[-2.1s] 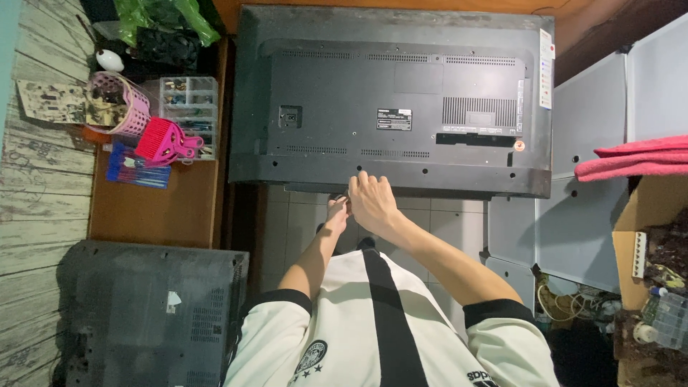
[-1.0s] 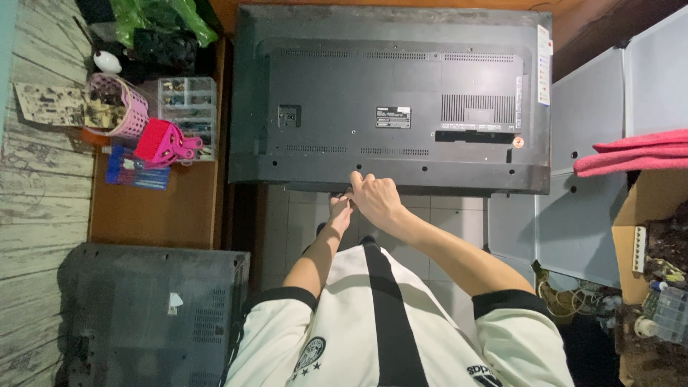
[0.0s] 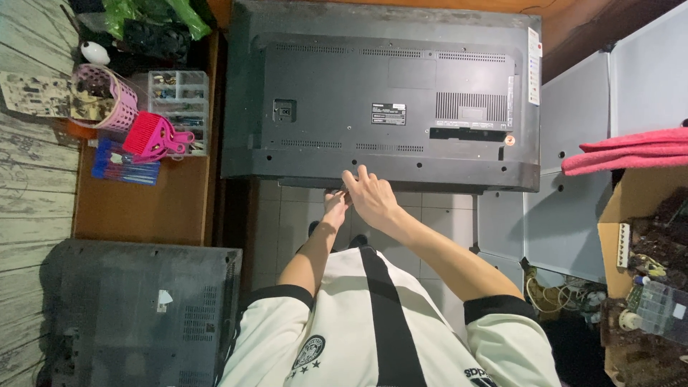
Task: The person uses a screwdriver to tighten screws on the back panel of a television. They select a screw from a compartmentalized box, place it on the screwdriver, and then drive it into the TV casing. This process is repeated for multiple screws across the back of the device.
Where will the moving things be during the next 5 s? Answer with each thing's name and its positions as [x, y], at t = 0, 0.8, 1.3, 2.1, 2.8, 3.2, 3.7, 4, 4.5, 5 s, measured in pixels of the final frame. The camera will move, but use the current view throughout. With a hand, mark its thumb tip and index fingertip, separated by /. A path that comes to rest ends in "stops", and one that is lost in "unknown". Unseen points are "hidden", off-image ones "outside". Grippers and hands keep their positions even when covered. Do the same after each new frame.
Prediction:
right hand: [352, 191]/[353, 184] [353, 190]/[351, 181] [355, 188]/[358, 180] [352, 191]/[362, 183] [364, 189]/[364, 178] [350, 190]/[362, 182] [353, 188]/[350, 181] [349, 189]/[357, 180] [355, 191]/[353, 180] [355, 192]/[367, 182]

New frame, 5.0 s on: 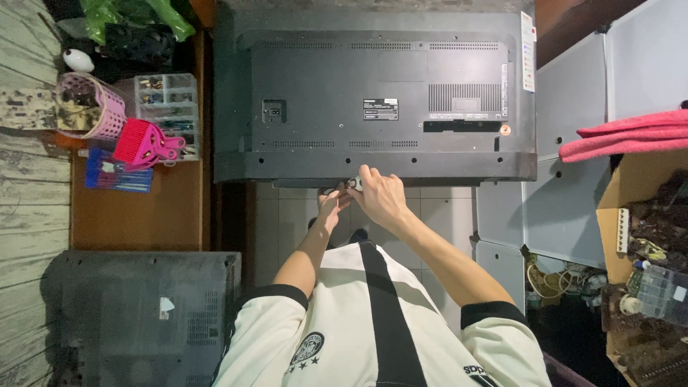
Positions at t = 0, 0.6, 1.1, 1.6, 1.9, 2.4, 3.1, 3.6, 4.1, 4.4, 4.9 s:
red and white screwdriver: [353, 185] [345, 189] [346, 192] [341, 194] [343, 192] [345, 188] [350, 186] [348, 182] [358, 181] [365, 181] [378, 189]
right hand: [353, 193]/[364, 182] [347, 191]/[354, 182] [351, 187]/[357, 176] [347, 195]/[344, 183] [342, 195]/[345, 182] [347, 189]/[353, 182] [345, 188]/[361, 183] [345, 187]/[356, 176] [355, 184]/[368, 177] [360, 185]/[379, 180] [386, 197]/[400, 187]

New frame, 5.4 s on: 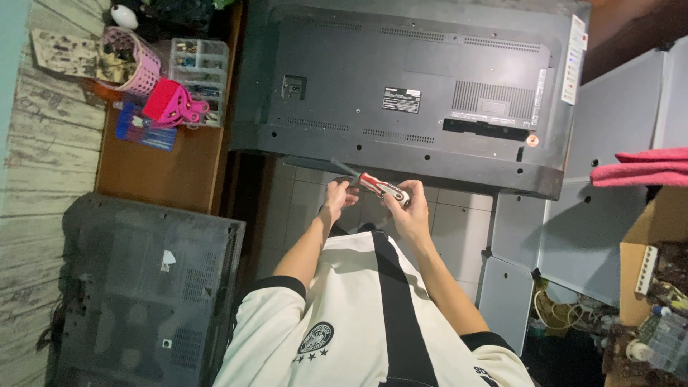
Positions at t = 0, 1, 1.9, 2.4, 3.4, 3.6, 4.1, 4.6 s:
red and white screwdriver: [371, 183] [349, 169] [311, 105] [315, 92] [300, 96] [297, 101] [289, 112] [291, 110]
small screw: hidden hidden hidden hidden [279, 63] [271, 48] [260, 52] [264, 52]
left hand: [347, 183]/[342, 184] [337, 149]/[344, 157] [269, 69]/[269, 68] [293, 83]/[289, 85] [277, 63]/[274, 61] [262, 48]/[256, 37] [252, 45]/[246, 35] [253, 47]/[247, 38]
right hand: [384, 196]/[398, 187] [346, 193]/[348, 191] [304, 118]/[303, 129] [307, 106]/[306, 116] [295, 116]/[296, 118] [290, 124]/[294, 121] [286, 134]/[295, 128] [286, 133]/[296, 127]

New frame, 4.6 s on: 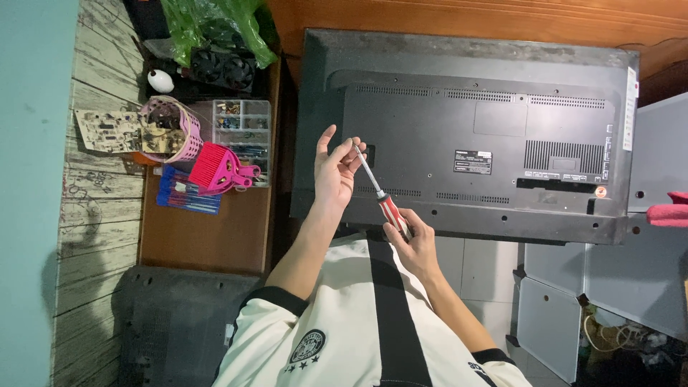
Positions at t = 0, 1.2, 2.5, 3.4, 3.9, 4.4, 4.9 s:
red and white screwdriver: [385, 199] [395, 188] [379, 157] [374, 158] stops
small screw: [355, 144] [357, 146] [359, 162] stops
left hand: [347, 142]/[334, 129] [356, 146]/[355, 137] [355, 161]/[360, 162] [352, 163]/[354, 163] [352, 165]/[353, 165] stops
right hand: [386, 225]/[390, 214] [403, 214]/[412, 197] [378, 163]/[389, 150] [374, 166]/[382, 153] [380, 168]/[389, 154] [376, 171]/[383, 157] [376, 171]/[384, 157]

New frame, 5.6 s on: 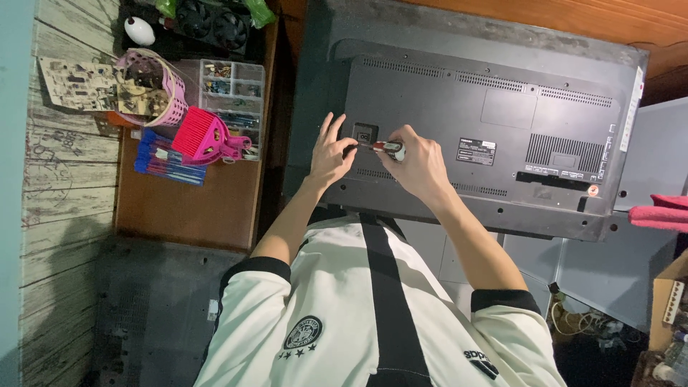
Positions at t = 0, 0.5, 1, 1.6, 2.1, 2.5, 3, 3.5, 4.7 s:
red and white screwdriver: [384, 146] [381, 147] [381, 147] [372, 147] [369, 143] [366, 139] [363, 140] [367, 140] [384, 154]
left hand: [354, 152]/[355, 146] [354, 152]/[354, 144] [354, 152]/[354, 143] [353, 152]/[354, 143] [353, 151]/[354, 142] [354, 150]/[355, 143] [353, 151]/[356, 144] [356, 153]/[353, 148] [338, 150]/[339, 140]
right hand: [382, 156]/[394, 142] [380, 157]/[388, 143] [381, 155]/[391, 141] [367, 152]/[380, 142] [369, 150]/[376, 130] [363, 144]/[372, 136] [366, 149]/[369, 138] [361, 146]/[375, 136] [382, 154]/[398, 142]

